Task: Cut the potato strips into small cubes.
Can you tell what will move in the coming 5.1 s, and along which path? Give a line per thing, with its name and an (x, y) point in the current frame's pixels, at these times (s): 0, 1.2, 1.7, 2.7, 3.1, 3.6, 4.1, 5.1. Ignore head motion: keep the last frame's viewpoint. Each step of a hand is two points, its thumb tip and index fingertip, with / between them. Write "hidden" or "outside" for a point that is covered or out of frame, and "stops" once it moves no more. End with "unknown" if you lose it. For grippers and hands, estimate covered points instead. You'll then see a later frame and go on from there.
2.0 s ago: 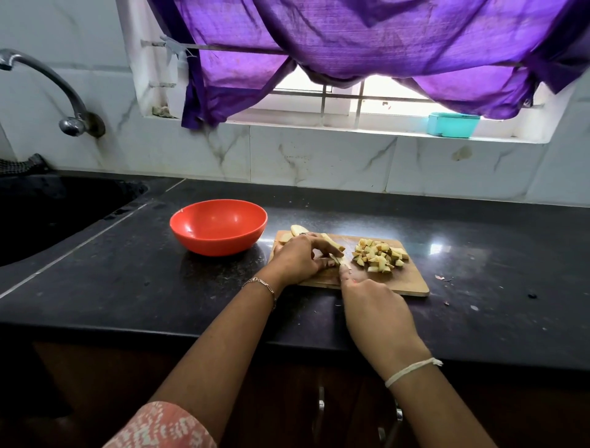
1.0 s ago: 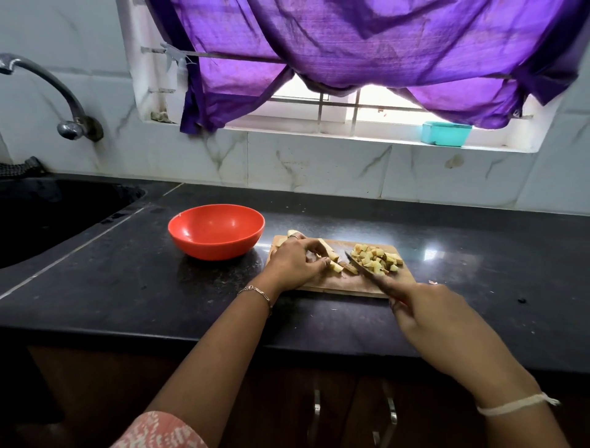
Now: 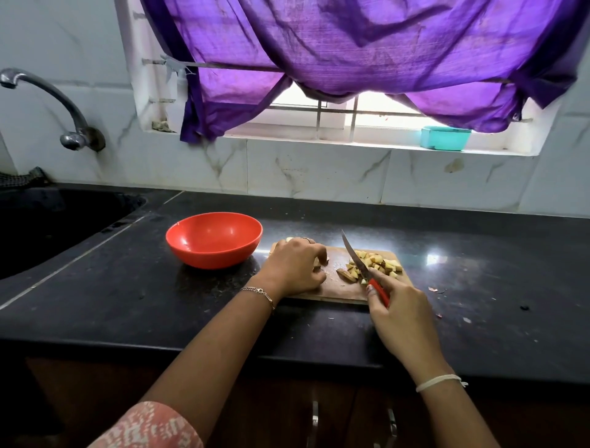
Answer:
red-handled knife: (367, 273) (359, 284) (356, 281) (346, 278) (344, 280) (340, 277) (347, 285) (358, 274)
left hand: (325, 270)/(328, 259) (344, 267)/(333, 267) (343, 266)/(335, 267) (341, 267)/(335, 265) (335, 265)/(331, 265) (336, 266)/(333, 265) (308, 246)/(313, 242) (316, 264)/(314, 261)
right hand: (367, 287)/(365, 265) (375, 305)/(362, 267) (372, 297)/(353, 264) (367, 295)/(348, 257) (365, 306)/(349, 263) (361, 293)/(342, 257) (360, 296)/(348, 260) (373, 294)/(359, 257)

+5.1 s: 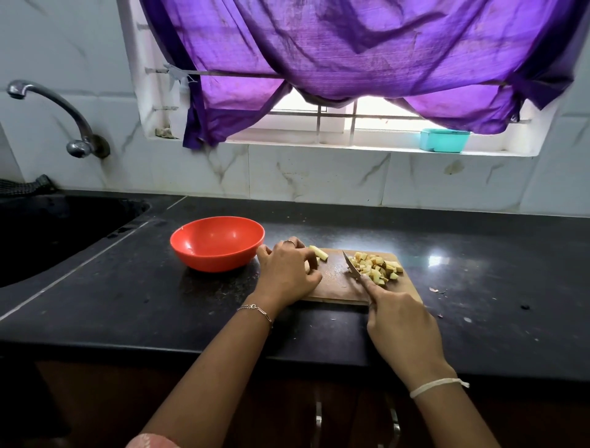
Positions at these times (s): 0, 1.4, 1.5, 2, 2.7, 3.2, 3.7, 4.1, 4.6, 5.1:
red-handled knife: (359, 275) (363, 280) (361, 281) (364, 281) (351, 278) (352, 284) (351, 274) (355, 284) (348, 282) (349, 285)
pale potato strip: (308, 266) (335, 273) (335, 274) (336, 272) (339, 274) (336, 274) (333, 273) (335, 271) (333, 271) (330, 272)
left hand: (318, 266)/(315, 263) (335, 266)/(329, 265) (337, 269)/(327, 265) (337, 265)/(335, 260) (336, 265)/(336, 261) (338, 264)/(333, 260) (331, 266)/(334, 261) (335, 262)/(331, 259) stops
right hand: (374, 294)/(359, 259) (366, 295)/(356, 265) (368, 299)/(356, 267) (376, 302)/(362, 270) (373, 297)/(353, 260) (363, 302)/(352, 263) (364, 294)/(353, 252) (363, 298)/(354, 268) (362, 293)/(348, 259) (364, 305)/(349, 268)

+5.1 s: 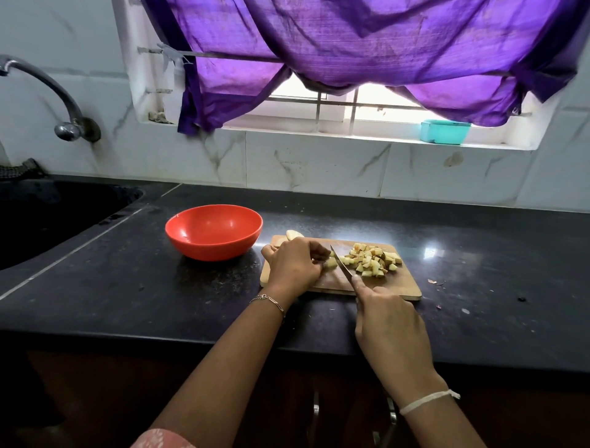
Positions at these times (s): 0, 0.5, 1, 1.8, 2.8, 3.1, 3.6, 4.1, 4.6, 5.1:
red-handled knife: (349, 275) (344, 273) (348, 275) (347, 272) (355, 268) (363, 267) (369, 265) (376, 268) (389, 267) (394, 276)
pale potato strip: (329, 262) (330, 263) (330, 263) (326, 265) (329, 263) (332, 262) (351, 251) (353, 252) hidden hidden
left hand: (332, 256)/(329, 249) (327, 261)/(331, 258) (330, 263)/(328, 258) (331, 257)/(322, 251) (333, 254)/(322, 245) (335, 253)/(326, 247) (355, 245)/(349, 242) (355, 244)/(353, 238) (357, 243)/(356, 231) (363, 255)/(372, 253)
right hand: (364, 295)/(350, 259) (358, 282)/(345, 251) (361, 295)/(350, 257) (359, 290)/(351, 253) (373, 281)/(358, 251) (380, 278)/(365, 255) (383, 280)/(372, 250) (387, 280)/(377, 251) (394, 280)/(387, 254) (397, 276)/(394, 268)

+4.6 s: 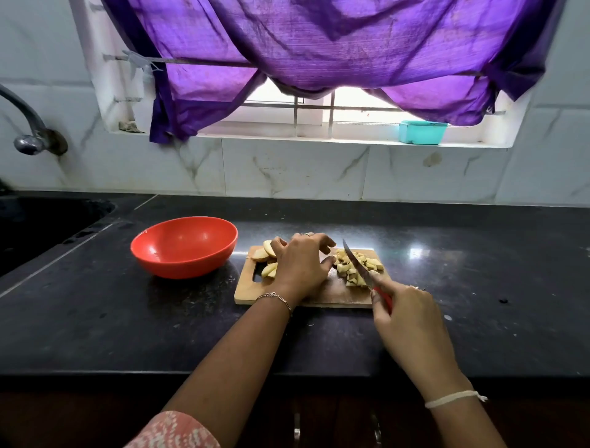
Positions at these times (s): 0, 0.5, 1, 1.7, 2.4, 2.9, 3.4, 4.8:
red-handled knife: (367, 276) (372, 286) (390, 287) (336, 275) (344, 280) (344, 285) (340, 284) (332, 281)
pale potato strip: (269, 270) (269, 270) (269, 270) (283, 274) (297, 276) (319, 277) (315, 276) (313, 275)
left hand: (336, 251)/(335, 238) (342, 264)/(351, 261) (339, 253)/(352, 234) (293, 257)/(289, 250) (311, 266)/(306, 255) (328, 265)/(319, 256) (317, 266)/(311, 262) (316, 264)/(313, 260)
right hand: (373, 290)/(364, 263) (375, 286)/(372, 277) (395, 296)/(390, 280) (339, 286)/(338, 255) (345, 294)/(343, 266) (354, 300)/(346, 268) (353, 300)/(343, 262) (349, 295)/(332, 258)

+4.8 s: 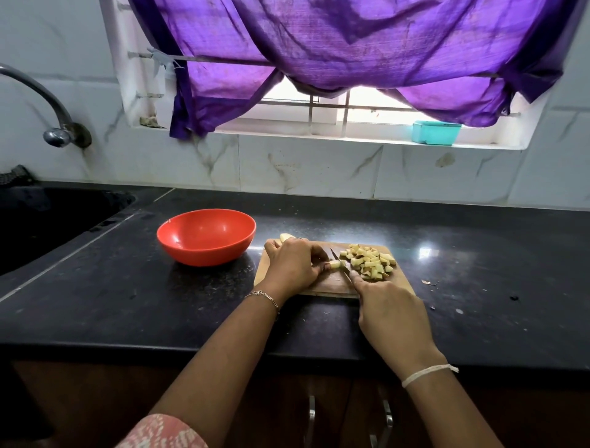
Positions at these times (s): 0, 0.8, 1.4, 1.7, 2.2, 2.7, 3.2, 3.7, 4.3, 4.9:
red-handled knife: (348, 272) (348, 270) (342, 272) (343, 267) (342, 269) (346, 273) (339, 268) (335, 268) (345, 278) (367, 268)
left hand: (331, 257)/(328, 253) (335, 257)/(326, 255) (331, 256)/(327, 255) (333, 257)/(327, 255) (336, 256)/(330, 256) (335, 259)/(326, 253) (329, 258)/(324, 259) (335, 256)/(326, 258) (304, 248)/(315, 245) (310, 252)/(313, 247)
right hand: (364, 286)/(348, 250) (362, 289)/(351, 250) (357, 289)/(345, 252) (356, 286)/(347, 248) (359, 285)/(344, 251) (358, 292)/(352, 252) (353, 287)/(340, 251) (354, 284)/(337, 250) (357, 284)/(346, 249) (376, 272)/(366, 247)

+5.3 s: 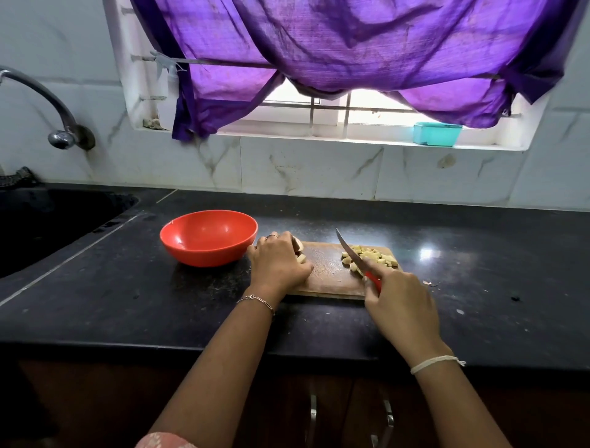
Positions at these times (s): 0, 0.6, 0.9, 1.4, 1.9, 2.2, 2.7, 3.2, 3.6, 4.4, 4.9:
red-handled knife: (361, 265) (351, 272) (354, 276) (353, 276) (352, 274) (349, 274) (348, 273) (340, 273) (346, 275) (346, 275) (336, 271)
pale potato strip: (301, 259) (321, 264) (332, 266) (333, 267) (334, 267) (334, 268) (332, 267) stops
left hand: (305, 254)/(293, 244) (321, 257)/(313, 256) (338, 260)/(332, 256) (339, 259)/(330, 258) (336, 259)/(330, 257) (335, 259)/(329, 256) (335, 258)/(327, 255) (335, 257)/(327, 256) (333, 260)/(319, 259) (333, 258)/(327, 256) (330, 259)/(326, 257)
right hand: (366, 273)/(360, 245) (358, 281)/(354, 254) (361, 287)/(353, 256) (362, 287)/(354, 256) (365, 290)/(353, 253) (367, 291)/(352, 255) (361, 290)/(350, 252) (359, 287)/(344, 254) (360, 295)/(350, 254) (358, 295)/(350, 254) (353, 283)/(339, 249)

